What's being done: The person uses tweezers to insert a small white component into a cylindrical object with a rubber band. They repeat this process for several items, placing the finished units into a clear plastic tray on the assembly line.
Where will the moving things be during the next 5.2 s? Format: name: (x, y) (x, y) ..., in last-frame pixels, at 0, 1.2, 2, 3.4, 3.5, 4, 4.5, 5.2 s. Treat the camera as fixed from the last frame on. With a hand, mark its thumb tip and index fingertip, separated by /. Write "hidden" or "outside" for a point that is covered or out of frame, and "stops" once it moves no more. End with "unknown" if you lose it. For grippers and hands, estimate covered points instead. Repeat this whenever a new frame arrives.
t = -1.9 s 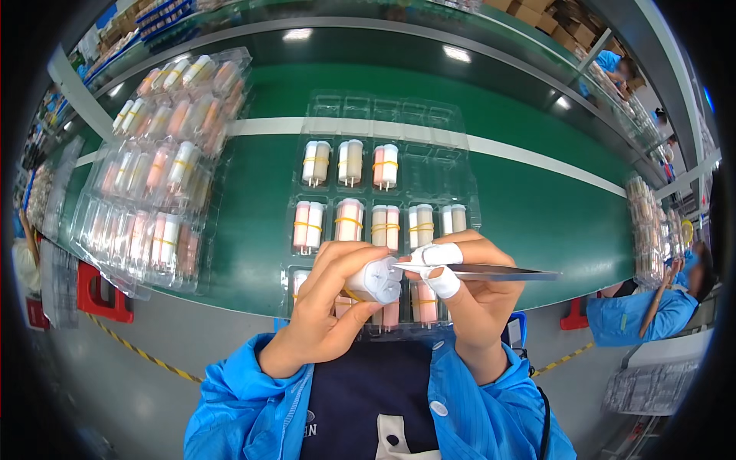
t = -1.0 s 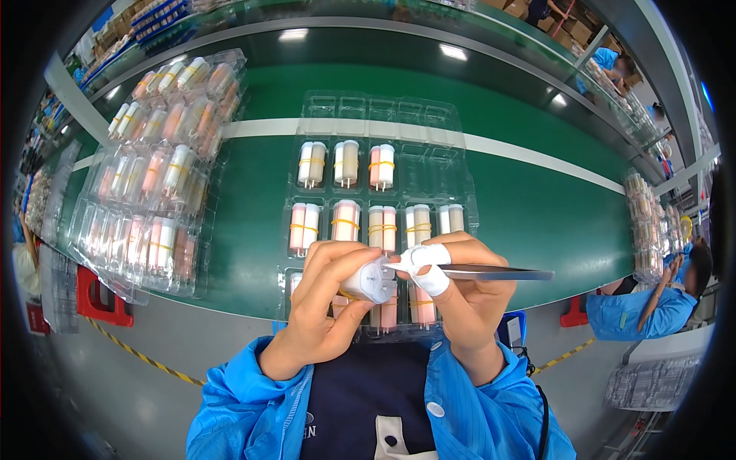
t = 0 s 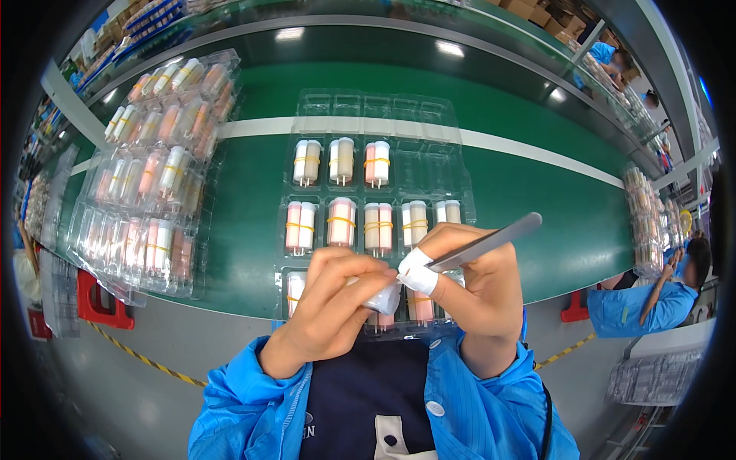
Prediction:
metal tweezers with white tips: (469, 250) (467, 293) (459, 283) (466, 263) (465, 274) (464, 280) (457, 281) (454, 284)
rubber-banded bundle of pink and white tubes: (371, 292) (366, 286) (364, 283) (364, 282) (360, 279) stops
left hand: (367, 303)/(387, 271) (379, 303)/(370, 257) (372, 300)/(373, 255) (371, 299)/(372, 254) (372, 297)/(361, 249) (374, 302)/(362, 244) (353, 287)/(362, 256) (362, 293)/(361, 254)
right hand: (420, 273)/(414, 265) (417, 292)/(421, 267) (410, 283)/(413, 262) (411, 275)/(409, 262) (413, 280)/(415, 259) (418, 288)/(425, 258) (409, 284)/(413, 259) (404, 287)/(409, 264)

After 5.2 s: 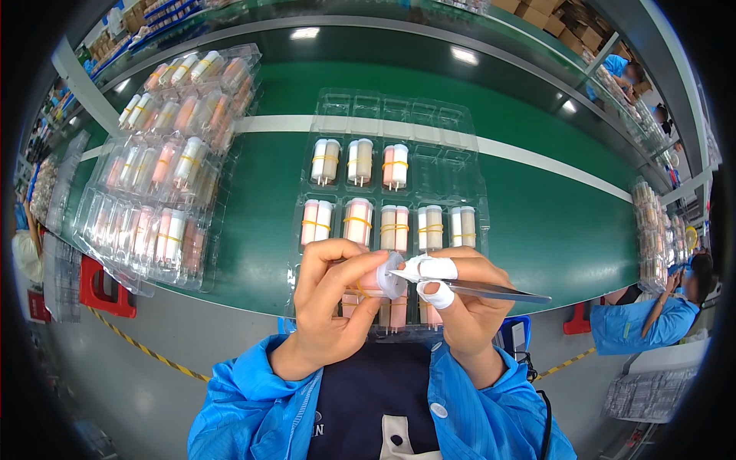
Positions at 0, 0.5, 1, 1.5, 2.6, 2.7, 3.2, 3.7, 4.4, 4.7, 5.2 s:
metal tweezers with white tips: (471, 287) (478, 273) (485, 282) (483, 285) (485, 258) (481, 257) (482, 277) (485, 287) (484, 291) (476, 296) (474, 298)
rubber-banded bundle of pink and white tubes: (376, 276) (378, 283) (380, 283) (380, 283) (385, 296) (380, 294) (369, 278) (372, 276) (376, 278) (377, 286) (379, 288)
left hand: (377, 294)/(380, 254) (377, 300)/(389, 261) (380, 296)/(384, 256) (383, 294)/(381, 262) (384, 301)/(403, 283) (377, 298)/(388, 273) (380, 309)/(369, 248) (354, 278)/(387, 234) (391, 308)/(367, 241) (396, 311)/(387, 255) (391, 306)/(388, 259)
right hand: (423, 288)/(429, 266) (423, 278)/(421, 267) (438, 281)/(444, 259) (432, 284)/(436, 263) (433, 277)/(427, 274) (430, 274)/(423, 267) (443, 286)/(442, 268) (445, 289)/(445, 269) (439, 289)/(443, 264) (430, 297)/(436, 272) (425, 296)/(433, 273)

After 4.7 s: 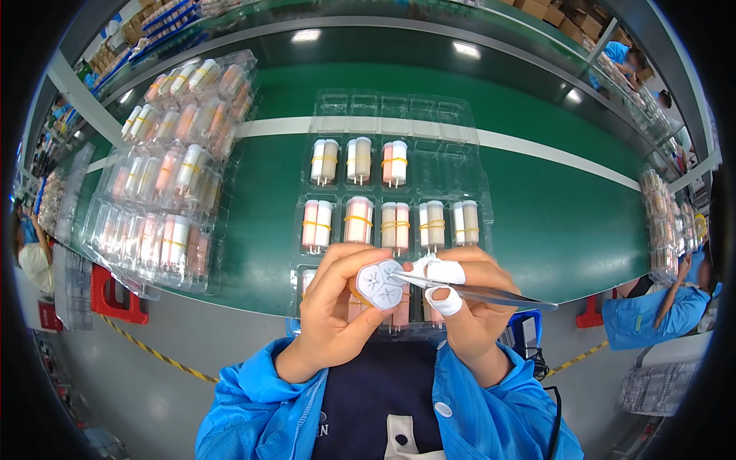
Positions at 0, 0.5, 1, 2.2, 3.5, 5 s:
metal tweezers with white tips: (475, 292) (473, 294) (480, 282) (489, 281) (543, 255) (538, 254)
rubber-banded bundle of pink and white tubes: (375, 284) (377, 286) (377, 291) (376, 273) (434, 160) (424, 169)
rubber-banded bundle of pink and white tubes: (131, 120) (131, 120) (131, 120) (131, 120) (131, 120) (110, 95)
left hand: (396, 309)/(384, 253) (391, 304)/(385, 257) (382, 301)/(391, 259) (393, 304)/(376, 235) (441, 184)/(442, 135) (134, 90)/(119, 82)
right hand: (427, 294)/(432, 268) (422, 293)/(429, 270) (423, 282)/(418, 265) (447, 289)/(449, 266) (530, 244)/(526, 238) (521, 243)/(523, 236)

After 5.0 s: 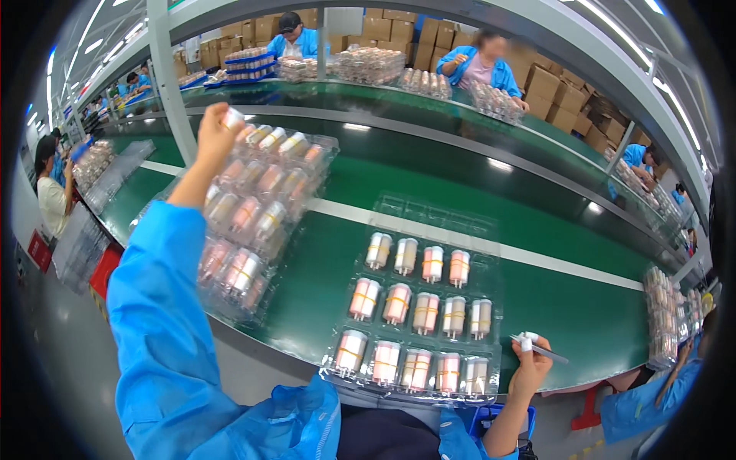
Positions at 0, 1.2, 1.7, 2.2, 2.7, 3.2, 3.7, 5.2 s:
metal tweezers with white tips: (539, 350) (473, 384) (469, 383) stops
rubber-banded bundle of pink and white tubes: (232, 120) (403, 377) (401, 377) (399, 377) (396, 379) (397, 382) (397, 373) (395, 373)
left hand: (242, 125)/(230, 109) (407, 391)/(417, 355) (406, 390)/(419, 360) (404, 389)/(417, 360) (402, 391)/(415, 362) (405, 397)/(417, 368) (400, 389)/(412, 357) (401, 390)/(409, 355)
right hand: (526, 340)/(529, 335) (433, 391)/(440, 373) (433, 388)/(436, 370) (428, 386)/(432, 370) (434, 384)/(436, 372) (432, 384)/(429, 376) (442, 382)/(447, 367) (431, 374)/(433, 364)

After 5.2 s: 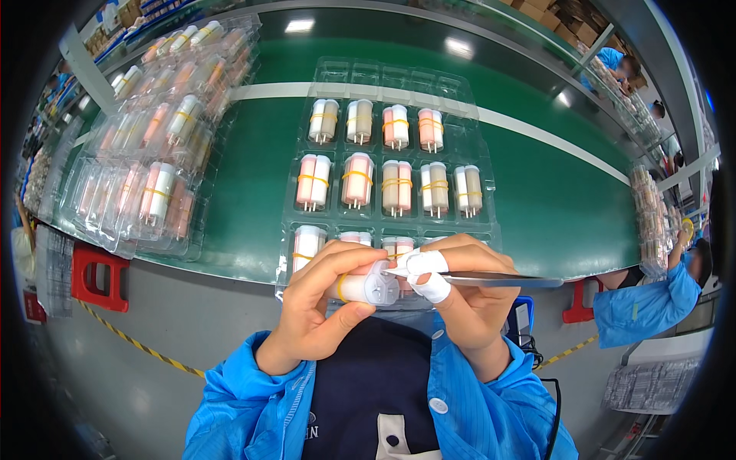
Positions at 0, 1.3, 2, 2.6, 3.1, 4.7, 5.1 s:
metal tweezers with white tips: (474, 278) (475, 263) (476, 274) (469, 279) (465, 274) stops
rubber-banded bundle of pink and white tubes: (365, 285) (348, 266) (362, 272) (366, 276) (364, 274) (360, 267) (359, 269)
left hand: (379, 309)/(379, 253) (326, 271)/(364, 236) (378, 302)/(366, 237) (383, 296)/(372, 250) (379, 291)/(372, 251) (373, 288)/(367, 247) (373, 288)/(366, 249)
right hand: (417, 278)/(416, 263) (432, 280)/(435, 249) (428, 284)/(439, 252) (415, 283)/(421, 259) (412, 277)/(416, 256) (409, 273)/(412, 253) (407, 271)/(412, 253)

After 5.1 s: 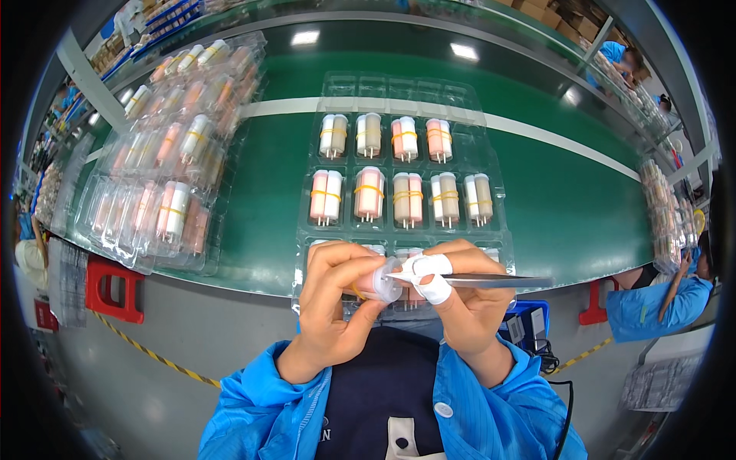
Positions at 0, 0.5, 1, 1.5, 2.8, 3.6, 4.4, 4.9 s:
metal tweezers with white tips: (470, 281) (478, 256) (477, 280) (475, 282) (475, 285) (473, 295) (471, 287) (468, 287)
left hand: (387, 299)/(378, 262) (381, 302)/(395, 274) (390, 309)/(373, 264) (387, 302)/(376, 265) (384, 298)/(379, 264) (386, 296)/(370, 244) (375, 292)/(380, 256) (368, 293)/(377, 256)
right hand: (419, 283)/(423, 265) (421, 281)/(416, 272) (427, 291)/(434, 259) (422, 287)/(424, 263) (418, 283)/(421, 267) (414, 299)/(420, 273) (417, 293)/(422, 263) (413, 290)/(416, 266)

